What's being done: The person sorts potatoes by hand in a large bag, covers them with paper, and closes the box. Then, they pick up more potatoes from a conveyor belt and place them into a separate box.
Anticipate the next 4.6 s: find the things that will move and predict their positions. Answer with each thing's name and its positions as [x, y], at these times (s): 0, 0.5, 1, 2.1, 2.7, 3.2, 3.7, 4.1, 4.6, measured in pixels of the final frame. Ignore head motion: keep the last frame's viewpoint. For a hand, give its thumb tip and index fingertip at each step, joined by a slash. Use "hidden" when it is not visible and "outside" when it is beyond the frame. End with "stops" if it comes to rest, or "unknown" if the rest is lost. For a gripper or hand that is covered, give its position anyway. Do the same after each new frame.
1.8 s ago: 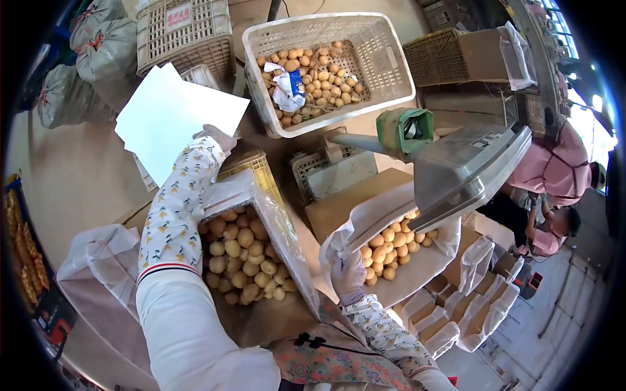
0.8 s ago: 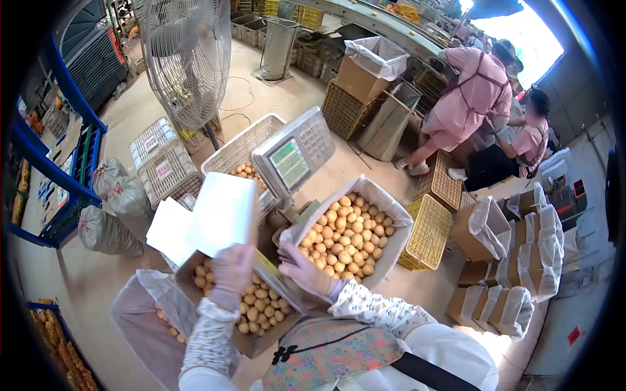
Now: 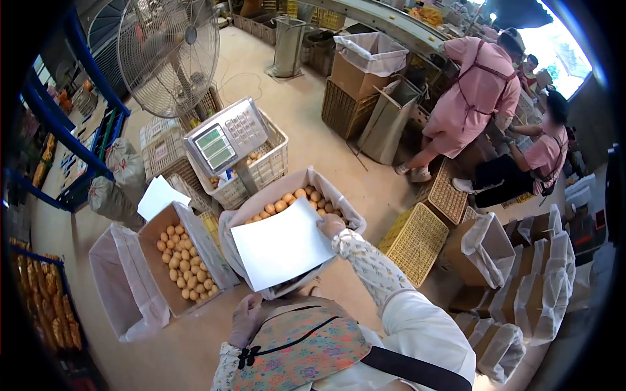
white paper sheet: [284, 244] [284, 225] [284, 223] [297, 229] [282, 229] stops
left hand: [260, 306]/[253, 296] [229, 254]/[239, 251] [222, 230]/[228, 235] [283, 263]/[286, 255] [274, 291]/[267, 296] [269, 272]/[271, 278] [261, 239]/[257, 236] [285, 260]/[282, 258] [252, 265]/[239, 268]
right hand: [317, 223]/[322, 223] [278, 249]/[278, 228] [253, 243]/[256, 237] [380, 219]/[379, 217] [381, 223]/[381, 226] [328, 217]/[329, 225] [301, 183]/[299, 185] [291, 192]/[289, 190] [348, 199]/[360, 190]

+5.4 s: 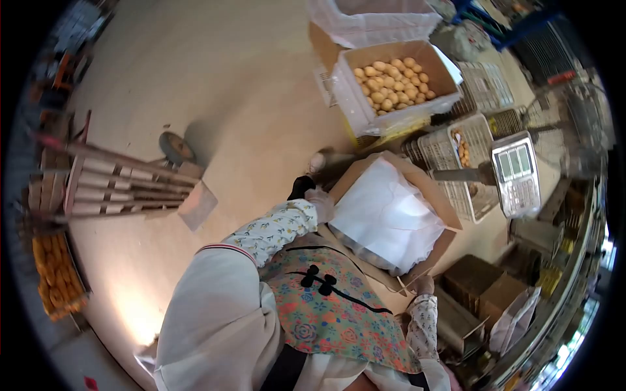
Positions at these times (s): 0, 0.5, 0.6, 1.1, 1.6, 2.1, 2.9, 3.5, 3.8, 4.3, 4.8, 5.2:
white paper sheet: [384, 213] [365, 222] [363, 223] [311, 233] [192, 224] [167, 218] [167, 227] [167, 227] [167, 227] hidden hidden hidden
lined cardboard box of potatoes: [388, 217] [371, 226] [371, 226] [329, 235] [204, 225] [174, 217] [168, 225] [168, 225] [168, 225] hidden hidden hidden
thin red string loop: hidden hidden hidden hidden hidden hidden hidden [126, 299] [139, 340] [171, 362] hidden hidden
empty cardboard box with white liner: hidden hidden hidden hidden hidden hidden [174, 364] [174, 364] [174, 364] [174, 367] [171, 368] [146, 380]
left hand: [334, 209]/[324, 207] [310, 238]/[296, 239] [308, 239]/[298, 236] [259, 240]/[261, 237] [175, 252]/[177, 252] [161, 244]/[163, 247] [177, 279]/[179, 276] [204, 327]/[210, 324] [198, 348]/[201, 345] [195, 355]/[202, 352] [200, 341]/[201, 337] [197, 343]/[200, 337]
right hand: [413, 277]/[419, 281] [427, 243]/[432, 246] [425, 248]/[428, 249] [383, 266]/[398, 272] [241, 216]/[252, 212] [190, 198]/[199, 195] [144, 216]/[150, 220] [115, 296]/[118, 294] [114, 338]/[116, 336] [184, 374]/[177, 369] [165, 382]/[161, 380] outside

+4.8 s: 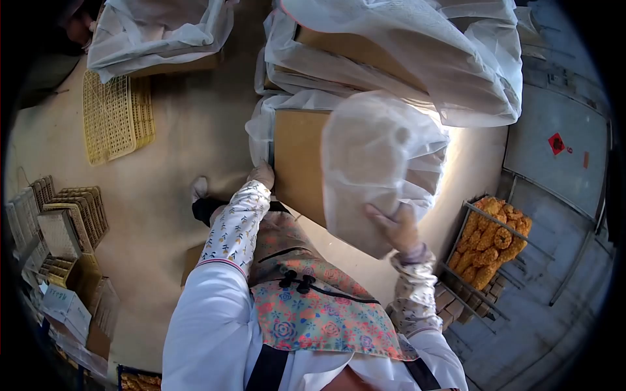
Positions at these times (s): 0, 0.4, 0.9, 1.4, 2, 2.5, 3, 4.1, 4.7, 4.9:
thin red string loop: hidden hidden hidden [326, 293] [362, 289] hidden hidden [321, 277] [282, 280] hidden
empty cardboard box with white liner: [360, 171] [421, 236] [354, 191] [359, 200] [336, 180] [353, 194] [338, 189] [338, 189] [341, 183] [341, 198]
left hand: [266, 165]/[264, 167] [270, 167]/[263, 168] [223, 273]/[187, 213] [270, 265]/[247, 205] [277, 240]/[254, 216] [488, 155]/[492, 131] [491, 292]/[538, 248] [264, 222]/[294, 186] [230, 266]/[241, 239] [229, 267]/[238, 243]
right hand: [366, 211]/[383, 210] [469, 325]/[475, 305] [310, 295]/[319, 285] [290, 301]/[294, 292] [381, 283]/[375, 272] [439, 195]/[439, 188] [487, 308]/[492, 292] [364, 276]/[379, 250] [324, 291]/[329, 281] [370, 290]/[361, 284]

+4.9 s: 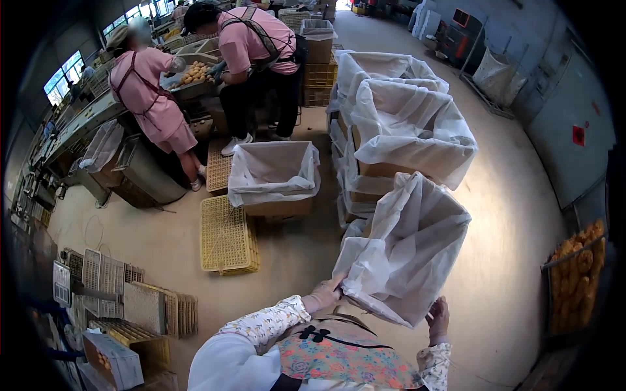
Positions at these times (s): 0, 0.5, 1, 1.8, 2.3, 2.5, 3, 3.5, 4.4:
empty cardboard box with white liner: [403, 249] [365, 253] [247, 263] [213, 248] [234, 209] [260, 195] [261, 186] [260, 180] [260, 180]
empty cardboard box with white liner: [274, 176] [274, 176] [274, 176] [268, 173] [273, 131] stops
left hand: [341, 289]/[347, 270] [295, 332]/[293, 318] [220, 331]/[227, 321] [212, 262]/[216, 262] [242, 211]/[245, 214] [274, 189]/[280, 195] [230, 257]/[234, 259] [238, 349]/[248, 348] [138, 310]/[146, 314]
right hand: [441, 299]/[435, 300] [406, 309]/[408, 305] [291, 271]/[289, 257] [273, 198]/[271, 190] [271, 136]/[275, 135] [272, 146]/[273, 149] [255, 174]/[252, 160] [264, 242]/[268, 240] [170, 231]/[172, 233]

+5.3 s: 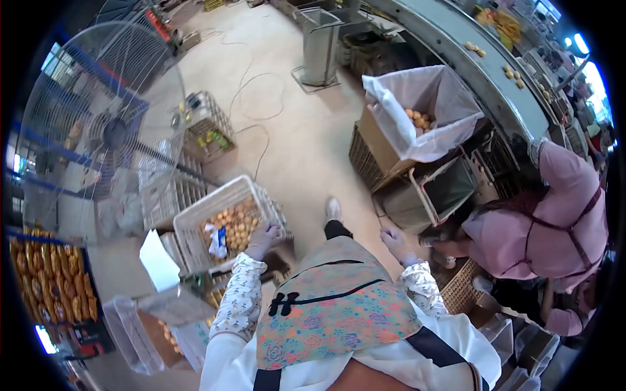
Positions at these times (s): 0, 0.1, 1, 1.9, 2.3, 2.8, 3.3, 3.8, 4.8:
left hand: [273, 228]/[275, 228] [271, 210]/[273, 213] [246, 120]/[248, 127] [337, 36]/[337, 38] [379, 3]/[378, 5] outside outside outside outside
right hand: [382, 235]/[381, 231] [383, 189]/[382, 186] [374, 94]/[376, 96] [416, 39]/[417, 43] [446, 26]/[453, 29] [437, 17]/[437, 20] outside outside outside

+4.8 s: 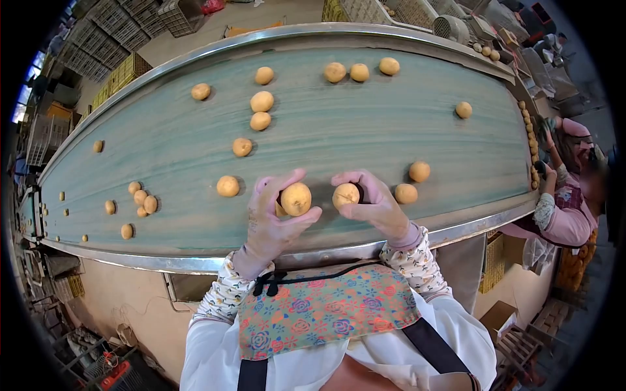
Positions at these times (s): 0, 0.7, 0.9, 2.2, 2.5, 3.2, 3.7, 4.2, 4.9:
potato: [295, 198] [253, 207] [236, 208] [122, 288] hidden hidden hidden hidden hidden
potato: [346, 196] [259, 221] [238, 220] [163, 227] [163, 227] [163, 227] hidden hidden hidden
potato: [280, 208] hidden hidden [141, 231] [135, 236] [139, 233] [139, 233] [139, 233] [145, 201]
small potato: [143, 211] [143, 211] [143, 211] [143, 211] [143, 211] [143, 211] [151, 210] [90, 232] [69, 225]
left hand: [316, 213]/[299, 172] [250, 224]/[240, 188] [228, 229]/[222, 190] [146, 229]/[143, 213] [133, 233]/[129, 219] [114, 231]/[112, 218] [109, 230]/[110, 220] [93, 240]/[99, 223] [66, 226]/[69, 220]
right hand: [344, 211]/[337, 180] [247, 221]/[243, 193] [220, 226]/[227, 198] [71, 248]/[36, 266] [402, 59]/[466, 17] [165, 186]/[170, 166] [164, 218]/[159, 202] [94, 242]/[93, 222] [108, 220]/[102, 204]

